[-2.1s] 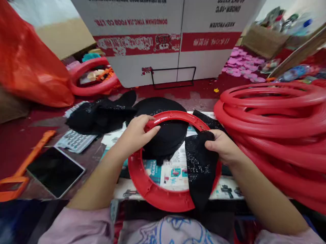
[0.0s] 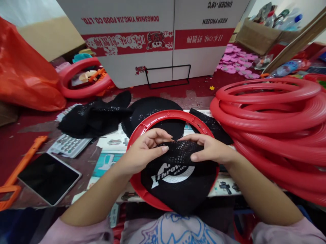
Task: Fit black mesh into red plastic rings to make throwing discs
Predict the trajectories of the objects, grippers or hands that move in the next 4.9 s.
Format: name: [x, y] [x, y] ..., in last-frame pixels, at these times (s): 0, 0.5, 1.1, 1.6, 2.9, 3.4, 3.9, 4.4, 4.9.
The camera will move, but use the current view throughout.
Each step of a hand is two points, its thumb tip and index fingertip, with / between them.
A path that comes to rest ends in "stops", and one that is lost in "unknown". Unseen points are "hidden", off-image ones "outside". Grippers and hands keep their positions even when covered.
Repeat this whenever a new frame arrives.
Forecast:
red plastic ring: [173, 161] [173, 161] [171, 161] [171, 161] [169, 166] [170, 166] [170, 167] [170, 172] [167, 178]
black mesh with Throw Ball logo: [177, 173] [174, 171] [170, 154] [170, 151] [168, 152] [169, 152] [169, 152] [167, 153] [164, 155]
left hand: [171, 148]/[169, 140] [173, 143]/[174, 138] [156, 122]/[155, 125] [154, 118]/[153, 123] [151, 122]/[160, 121] [151, 122]/[161, 121] [152, 123]/[161, 122] [149, 124]/[150, 127] [155, 124]/[157, 128]
right hand: [190, 160]/[179, 145] [179, 137]/[179, 142] [167, 125]/[159, 125] [167, 125]/[158, 121] [168, 124]/[162, 122] [168, 124]/[162, 121] [168, 123]/[164, 123] [168, 132]/[163, 133] [170, 135]/[160, 133]

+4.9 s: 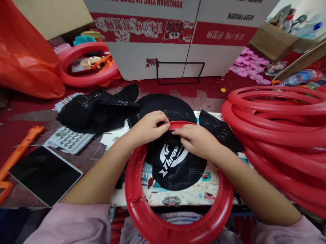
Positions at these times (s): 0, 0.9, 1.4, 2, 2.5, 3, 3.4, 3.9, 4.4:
red plastic ring: [179, 184] [180, 188] [181, 187] [184, 188] [184, 187] [183, 188] [184, 189] [185, 189] [178, 190]
left hand: [168, 125]/[168, 128] [171, 128]/[168, 132] [172, 128]/[169, 132] [175, 133]/[175, 130] [176, 131]/[171, 137] [176, 130]/[173, 134] [176, 132]/[170, 136] [178, 136]/[178, 132] [174, 135]/[177, 135]
right hand: [182, 137]/[171, 134] [183, 137]/[173, 130] [182, 137]/[178, 134] [191, 138]/[181, 137] [188, 138]/[181, 136] [187, 138]/[181, 137] [187, 138]/[183, 139] [189, 144]/[184, 142] [185, 143]/[180, 142]

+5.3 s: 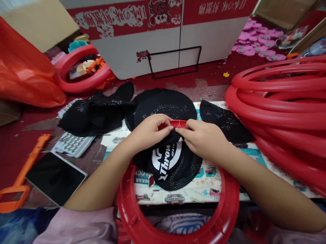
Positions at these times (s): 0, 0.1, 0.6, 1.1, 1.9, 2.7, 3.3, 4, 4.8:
red plastic ring: [178, 188] [178, 188] [178, 188] [179, 181] [182, 187] [181, 187] [182, 187] [182, 188] [182, 185]
right hand: [184, 134]/[177, 131] [184, 134]/[178, 131] [185, 137]/[182, 137] [190, 141]/[187, 143] [183, 145]/[175, 148] [179, 137]/[177, 139] [183, 133]/[177, 133] [186, 138]/[180, 137] [182, 135]/[175, 133]

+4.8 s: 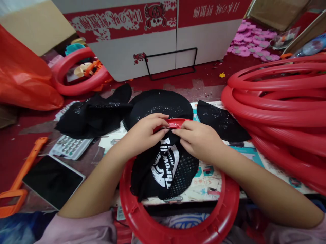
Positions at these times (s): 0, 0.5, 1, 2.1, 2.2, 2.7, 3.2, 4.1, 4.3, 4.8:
black mesh with Throw Ball logo: [166, 165] [166, 165] [166, 166] [166, 172] [166, 172] [166, 173] [166, 172] [166, 173] stops
left hand: [167, 129]/[171, 128] [166, 127]/[165, 132] [167, 126]/[166, 131] [168, 131]/[170, 132] [168, 131]/[169, 135] [166, 130]/[166, 135] [166, 129]/[165, 133] [167, 132]/[166, 133] [166, 133]/[165, 129] [170, 129]/[169, 133]
right hand: [179, 135]/[173, 133] [179, 133]/[172, 129] [180, 132]/[173, 129] [181, 136]/[176, 136] [181, 135]/[176, 135] [181, 135]/[175, 133] [181, 134]/[174, 132] [183, 143]/[183, 146] [186, 145]/[186, 150] [182, 135]/[175, 133]

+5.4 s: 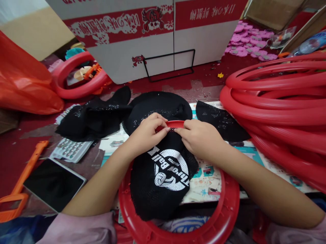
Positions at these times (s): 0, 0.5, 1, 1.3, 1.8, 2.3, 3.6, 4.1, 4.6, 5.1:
black mesh with Throw Ball logo: [164, 174] [165, 175] [165, 175] [166, 174] [166, 174] [163, 174] [165, 174] [164, 178] [164, 182] [165, 182]
left hand: [169, 129]/[164, 134] [168, 130]/[163, 137] [168, 131]/[165, 137] [168, 131]/[165, 137] [172, 134]/[174, 127] [161, 132]/[161, 124] [166, 124]/[161, 131] [164, 129]/[159, 134] [170, 133]/[173, 136] [170, 130]/[167, 135]
right hand: [181, 134]/[179, 134] [184, 135]/[184, 138] [187, 136]/[183, 137] [185, 136]/[176, 131] [184, 135]/[179, 133] [186, 140]/[184, 142] [186, 132]/[177, 128] [184, 137]/[178, 134] [183, 138]/[177, 137] [183, 133]/[183, 135]

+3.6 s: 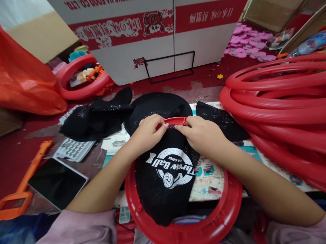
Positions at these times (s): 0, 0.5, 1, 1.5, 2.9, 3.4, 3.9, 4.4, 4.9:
red plastic ring: [183, 182] [183, 186] [183, 188] [183, 188] [180, 187] [180, 187] [180, 188] [181, 188] [175, 193]
black mesh with Throw Ball logo: [166, 173] [165, 177] [166, 181] [166, 180] [164, 182] [164, 182] [164, 183] [164, 182] [160, 188]
left hand: [167, 123]/[162, 131] [165, 128]/[160, 134] [170, 132]/[173, 135] [171, 129]/[168, 134] [162, 123]/[161, 122] [169, 128]/[167, 131] [169, 127]/[166, 132] [168, 128]/[166, 132] [169, 136]/[171, 129]
right hand: [186, 132]/[177, 128] [185, 136]/[178, 134] [183, 137]/[177, 136] [184, 132]/[184, 135] [182, 144]/[176, 144] [183, 136]/[176, 135] [182, 135]/[176, 133] [182, 137]/[176, 134] [183, 140]/[177, 140]

